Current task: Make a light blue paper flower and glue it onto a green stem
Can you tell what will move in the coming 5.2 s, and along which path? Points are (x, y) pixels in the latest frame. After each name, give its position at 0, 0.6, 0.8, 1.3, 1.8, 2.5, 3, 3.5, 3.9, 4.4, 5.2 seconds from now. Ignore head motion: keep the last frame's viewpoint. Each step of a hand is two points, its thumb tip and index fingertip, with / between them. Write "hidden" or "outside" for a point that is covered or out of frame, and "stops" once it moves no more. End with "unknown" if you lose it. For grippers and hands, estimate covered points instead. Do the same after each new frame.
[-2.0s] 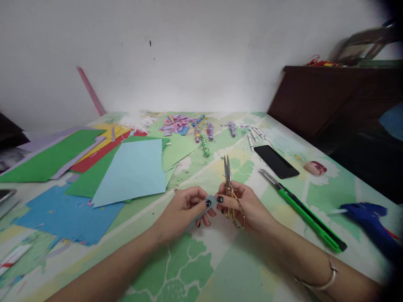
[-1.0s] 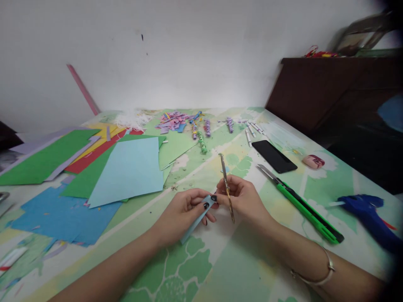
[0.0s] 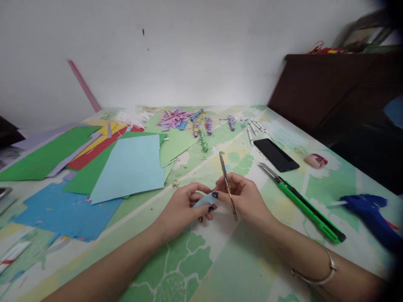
gold-handled scissors: (228, 186) (229, 186) (229, 186) (229, 186) (230, 185) (231, 186) (230, 186) (233, 183) (240, 178) (233, 185) (231, 185)
light blue paper strip: (203, 202) (201, 208) (201, 210) (203, 210) (203, 202) (203, 203) (204, 210) (203, 204) (203, 188) (191, 200) (205, 175)
left hand: (216, 206)/(214, 197) (215, 200)/(216, 206) (215, 200)/(217, 208) (215, 198)/(216, 209) (211, 192)/(213, 203) (210, 195)/(214, 201) (213, 197)/(215, 208) (203, 183)/(209, 204) (200, 183)/(206, 187) (215, 193)/(213, 199) (211, 192)/(206, 196)
right hand: (214, 195)/(220, 187) (215, 191)/(221, 185) (214, 192)/(221, 186) (214, 193)/(221, 188) (215, 194)/(221, 186) (216, 195)/(222, 187) (213, 195)/(222, 188) (217, 189)/(226, 185) (228, 180)/(234, 178) (216, 189)/(225, 187) (214, 193)/(224, 189)

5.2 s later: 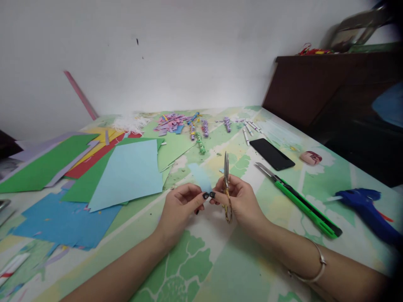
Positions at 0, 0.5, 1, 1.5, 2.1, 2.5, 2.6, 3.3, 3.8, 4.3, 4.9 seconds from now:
gold-handled scissors: (227, 186) (225, 187) (227, 183) (227, 201) stops
light blue paper strip: (201, 178) (204, 178) (195, 169) (207, 172) (208, 175) (207, 178) stops
left hand: (208, 194)/(203, 198) (207, 195)/(203, 200) (199, 186)/(192, 190) (202, 192)/(195, 192) (202, 195)/(199, 193) stops
right hand: (210, 195)/(220, 191) (211, 195)/(219, 190) (215, 194)/(221, 192) (216, 215)/(223, 215) (217, 217)/(223, 217) (217, 217)/(224, 217) (217, 217)/(223, 217) (217, 217)/(224, 217) (216, 218)/(224, 217) (217, 218)/(227, 217) (217, 217)/(229, 217)

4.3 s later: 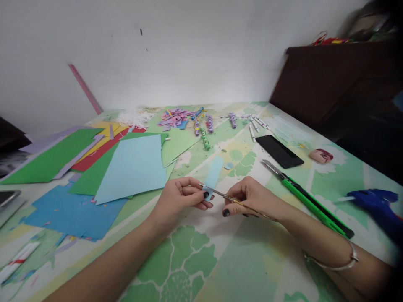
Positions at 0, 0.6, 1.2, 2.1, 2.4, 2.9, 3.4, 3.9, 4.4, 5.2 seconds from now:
gold-handled scissors: (232, 200) (232, 200) (232, 189) (238, 181) (225, 198) stops
light blue paper strip: (213, 174) (213, 175) (209, 174) (204, 173) stops
small folded light blue paper piece: hidden hidden (206, 191) (220, 188) (212, 212) (219, 211) (201, 183) (204, 185) (205, 187) (207, 189)
left hand: (209, 193)/(205, 191) (208, 192)/(204, 191) (208, 190)/(203, 188) (211, 195)/(210, 184) (217, 211)/(219, 205) (218, 211)/(213, 207) (203, 182)/(202, 181) (206, 185)/(206, 184) (207, 187)/(208, 188) (209, 189)/(211, 192)
right hand: (223, 215)/(233, 215) (223, 214)/(235, 214) (221, 200)/(233, 204) (224, 186)/(224, 189) (215, 206)/(224, 212) (215, 204)/(222, 211) (220, 202)/(233, 208) stops

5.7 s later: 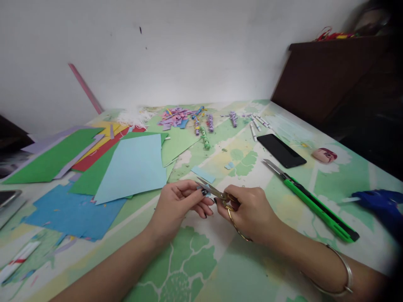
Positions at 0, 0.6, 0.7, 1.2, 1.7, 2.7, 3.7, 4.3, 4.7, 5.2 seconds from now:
left hand: (206, 190)/(210, 194) (203, 193)/(207, 196) (204, 194)/(206, 197) (204, 195)/(203, 200) (206, 193)/(203, 198) (203, 189)/(208, 184) (207, 189)/(203, 180) stops
right hand: (222, 202)/(230, 207) (223, 200)/(230, 207) (224, 200)/(231, 206) (225, 201)/(232, 205) (226, 200)/(235, 205) (221, 204)/(230, 206) (223, 197)/(231, 197) (222, 198)/(229, 199) stops

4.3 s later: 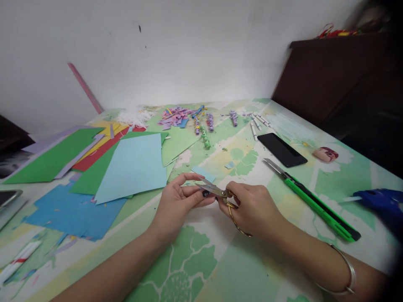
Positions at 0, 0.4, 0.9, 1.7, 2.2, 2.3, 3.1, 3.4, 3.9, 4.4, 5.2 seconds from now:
gold-handled scissors: (225, 195) (224, 195) (225, 196) (233, 187) (230, 191) (228, 194) stops
small folded light blue paper piece: (207, 193) (206, 194) (206, 194) (204, 193) (203, 191) (208, 195) (199, 182) stops
left hand: (208, 189)/(203, 178) (207, 190)/(202, 177) (205, 193)/(203, 178) (206, 190)/(205, 187) (204, 189)/(206, 180) (209, 193)/(210, 186) (198, 181)/(198, 181) stops
right hand: (222, 198)/(230, 199) (223, 198)/(230, 199) (224, 198)/(232, 200) (227, 190)/(237, 196) (222, 197)/(222, 200) (218, 201)/(217, 203) (220, 201)/(233, 208) stops

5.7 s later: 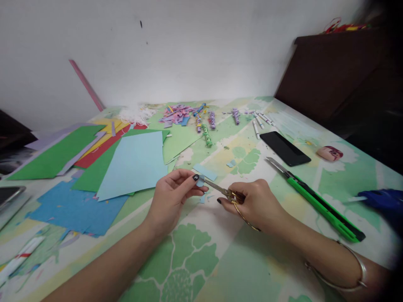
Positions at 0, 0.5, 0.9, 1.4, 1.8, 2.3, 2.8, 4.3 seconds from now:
small folded light blue paper piece: (200, 181) (199, 182) (200, 184) (198, 188) (199, 184) (199, 190) (201, 182) (204, 183)
left hand: (199, 177)/(198, 176) (199, 177)/(199, 177) (200, 179)/(200, 180) (201, 185)/(201, 186) (200, 180)/(201, 180) (202, 186)/(201, 187) (201, 183)/(200, 184) (206, 184)/(204, 184)
right hand: (223, 199)/(238, 208) (225, 201)/(236, 207) (227, 203)/(237, 207) (228, 204)/(238, 208) (226, 203)/(239, 208) (230, 205)/(241, 209) (230, 199)/(242, 205) (224, 202)/(241, 206)

